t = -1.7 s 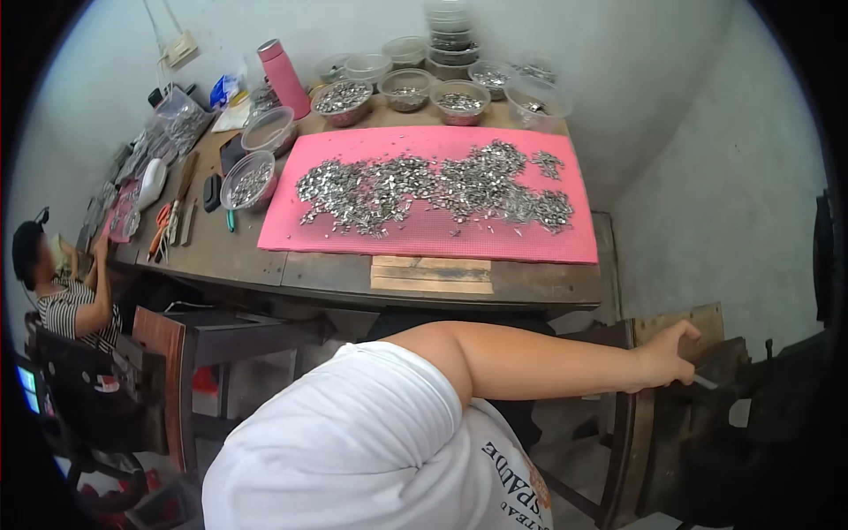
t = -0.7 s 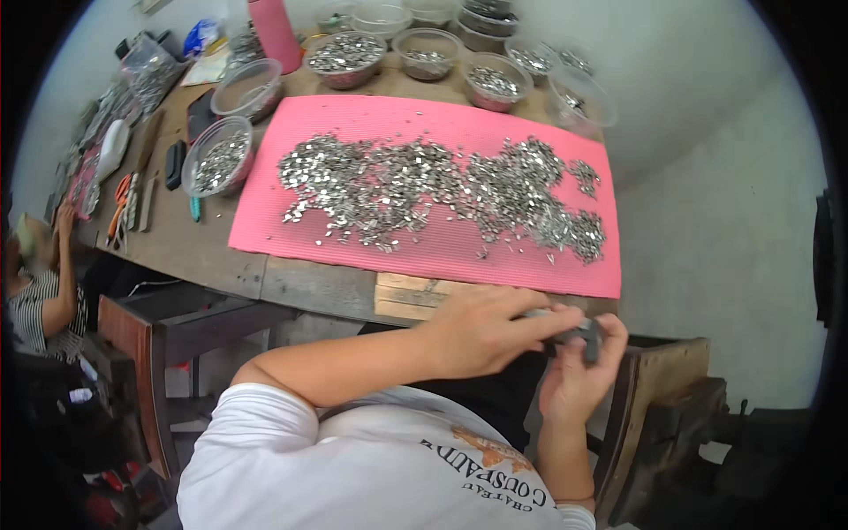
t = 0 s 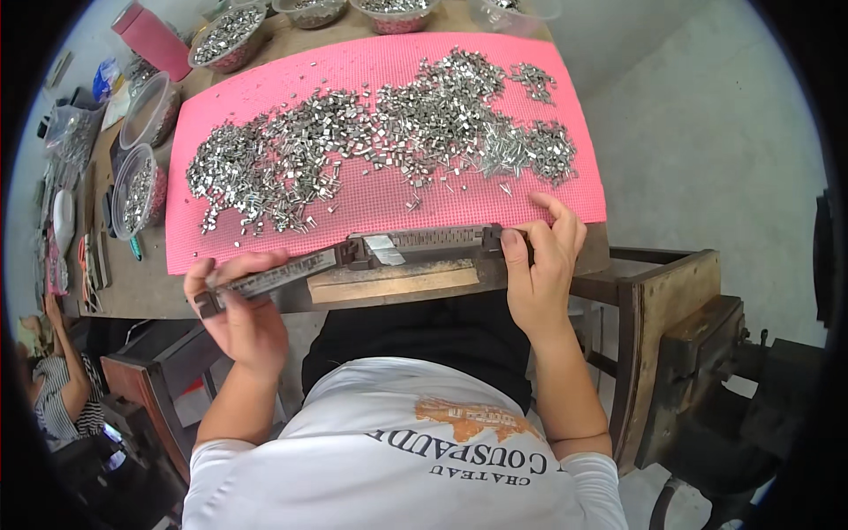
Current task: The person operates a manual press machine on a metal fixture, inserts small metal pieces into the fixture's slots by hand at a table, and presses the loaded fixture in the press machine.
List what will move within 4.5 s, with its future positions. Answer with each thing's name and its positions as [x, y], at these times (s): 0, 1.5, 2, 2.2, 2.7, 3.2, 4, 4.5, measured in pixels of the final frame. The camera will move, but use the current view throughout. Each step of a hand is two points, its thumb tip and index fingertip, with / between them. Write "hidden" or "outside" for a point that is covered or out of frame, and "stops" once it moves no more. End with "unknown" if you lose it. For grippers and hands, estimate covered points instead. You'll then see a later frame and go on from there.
hinged slotted metal fixture: [360, 252] [387, 250] [389, 245] [370, 250] stops
metal link strip: [437, 238] [495, 94] hidden hidden hidden hidden hidden hidden
left hand: [221, 299]/[203, 255] [413, 258]/[422, 220] [405, 263]/[417, 230] [401, 270]/[413, 238] [405, 262]/[414, 228] [410, 192]/[423, 173] [408, 73]/[453, 69] [334, 86]/[363, 78]
right hand: [502, 234]/[513, 236] [525, 74]/[529, 83] [546, 55]/[547, 54] [552, 96]/[554, 92] [569, 115]/[569, 117] [554, 200]/[557, 194] stops

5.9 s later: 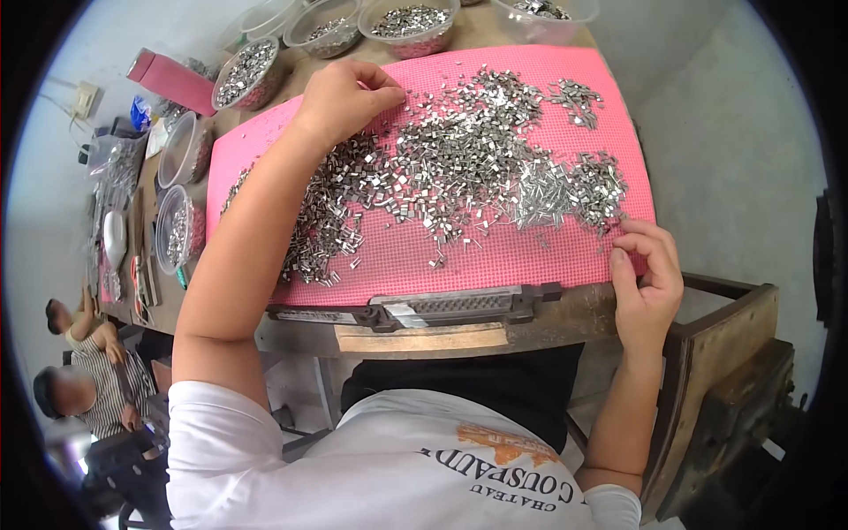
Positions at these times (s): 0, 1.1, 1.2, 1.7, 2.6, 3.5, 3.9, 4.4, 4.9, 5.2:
left hand: [396, 96]/[387, 94] [460, 320]/[467, 311] [471, 310]/[476, 299] [477, 311]/[485, 299] [413, 97]/[406, 91] [421, 82]/[402, 87] [405, 85]/[390, 94] [398, 95]/[397, 95] [445, 307]/[450, 298] [459, 303]/[466, 295]
right hand: [615, 253]/[617, 243] [499, 309]/[504, 298] [504, 304]/[507, 294] [505, 337]/[502, 327] [487, 82]/[488, 79] [465, 68]/[475, 69] [563, 163]/[563, 158] [500, 305]/[498, 301] [497, 306]/[493, 293] [502, 309]/[499, 292]

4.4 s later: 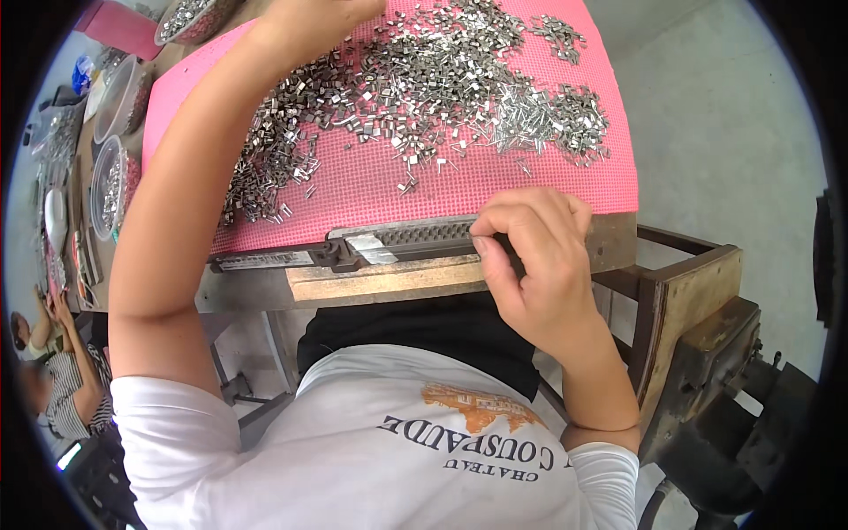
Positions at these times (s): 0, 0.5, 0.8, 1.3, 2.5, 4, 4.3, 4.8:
left hand: [370, 18]/[366, 19] [424, 245]/[431, 233] [435, 241]/[445, 231] [432, 238]/[445, 228] [187, 227]/[182, 213] [216, 240]/[215, 223] [186, 237]/[177, 226] [183, 204]/[180, 198]
right hand: [483, 242]/[485, 236] [477, 244]/[476, 228] [484, 246]/[484, 228] [500, 235]/[500, 227] [241, 199]/[186, 184] [229, 196]/[221, 191] [221, 192]/[220, 188] [237, 195]/[226, 196]

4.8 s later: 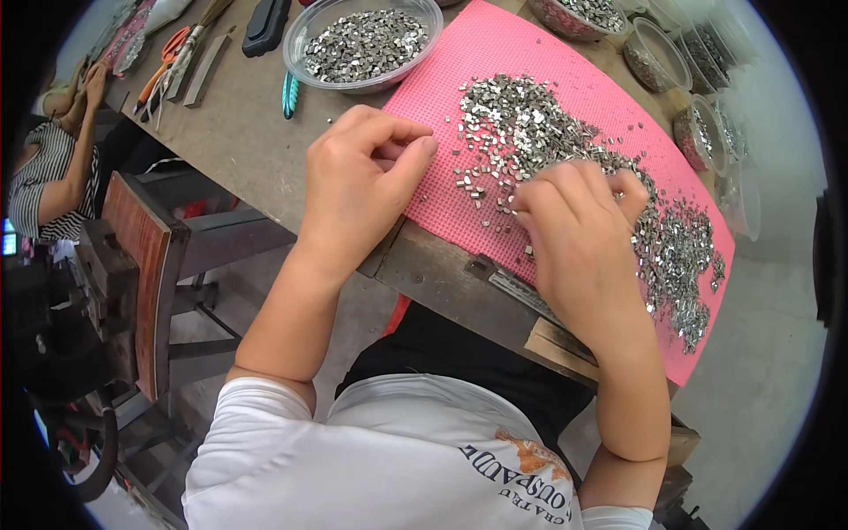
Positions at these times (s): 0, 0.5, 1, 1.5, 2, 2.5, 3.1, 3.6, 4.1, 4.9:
left hand: [424, 146]/[421, 135] [413, 136]/[402, 131] [388, 141]/[385, 134] [418, 129]/[410, 122] [410, 117]/[399, 110] [464, 162]/[468, 158] [557, 324]/[579, 322] [571, 330]/[591, 329] [565, 325]/[588, 328] [567, 328]/[583, 331]
right hand: [532, 217]/[526, 210] [606, 285]/[611, 285] [620, 307]/[626, 308] [621, 317]/[628, 321] [616, 335]/[624, 334] [604, 349]/[613, 350] [588, 345]/[602, 342] [590, 348]/[607, 343] stops

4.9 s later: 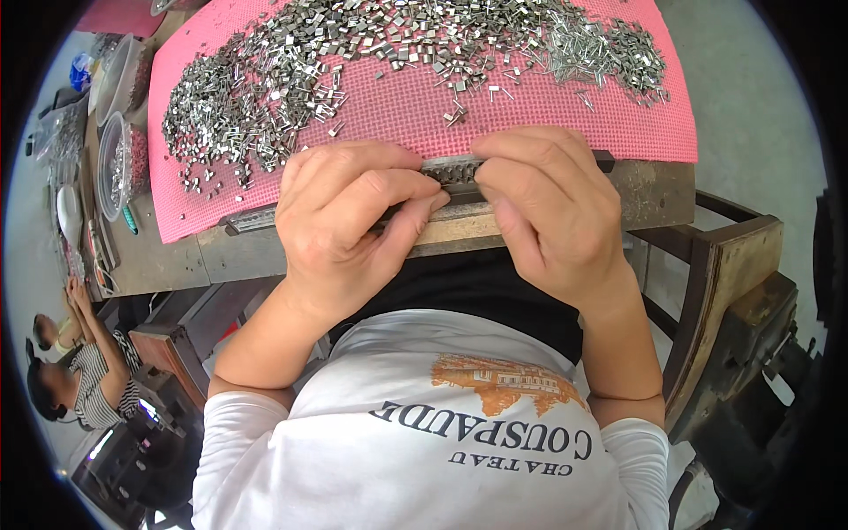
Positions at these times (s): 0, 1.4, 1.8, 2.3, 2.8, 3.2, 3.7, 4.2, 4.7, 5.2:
left hand: [424, 194]/[422, 187] [227, 187]/[221, 172] [227, 182]/[230, 176] [234, 183]/[228, 174] [230, 192]/[233, 177] [237, 191]/[236, 179] [239, 187]/[232, 182] [218, 198]/[210, 189] [283, 186]/[278, 175] [411, 187]/[407, 173]
right hand: [494, 199]/[484, 174] [508, 178]/[497, 162] [497, 182]/[488, 168] [500, 183]/[489, 169] [472, 176]/[452, 163] [318, 187]/[291, 185] [270, 192]/[273, 193] [548, 149]/[550, 142] [514, 177]/[517, 170] [520, 180]/[514, 167]

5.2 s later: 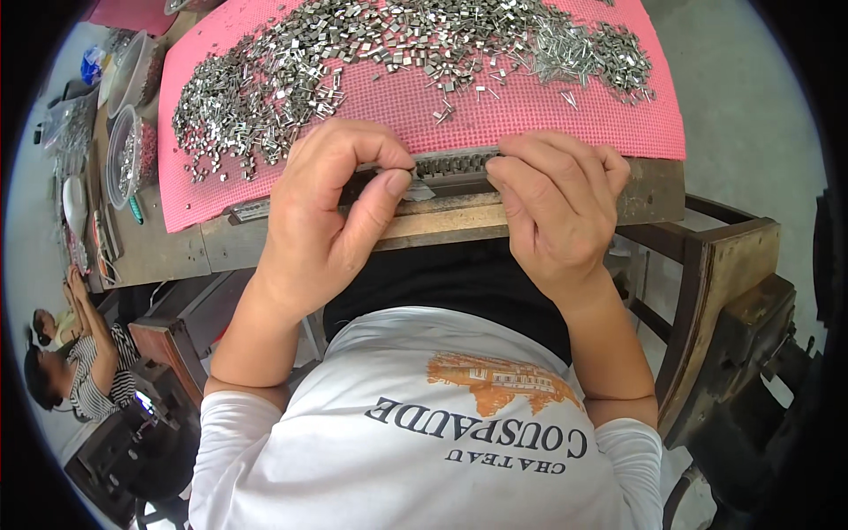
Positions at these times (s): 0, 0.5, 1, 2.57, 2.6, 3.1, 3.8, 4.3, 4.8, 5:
hinged slotted metal fixture: [384, 183] [384, 183] [384, 183] [389, 205] [388, 203] [376, 199] [385, 197] stops
left hand: [400, 182]/[395, 168] [450, 180]/[458, 171] [434, 179]/[449, 166] [361, 241]/[366, 216] [361, 240]/[367, 213] [358, 219]/[349, 186] [381, 126]/[372, 111] [364, 130]/[352, 120] [359, 150]/[355, 134] [354, 157]/[345, 134]
right hand: [506, 178]/[499, 164] [502, 175]/[497, 152] [496, 174]/[496, 154] [552, 199]/[565, 151] [554, 197]/[567, 149] [543, 203]/[554, 151] [364, 34]/[329, 5] [420, 121]/[372, 67] [472, 175]/[430, 126] [486, 174]/[453, 134]

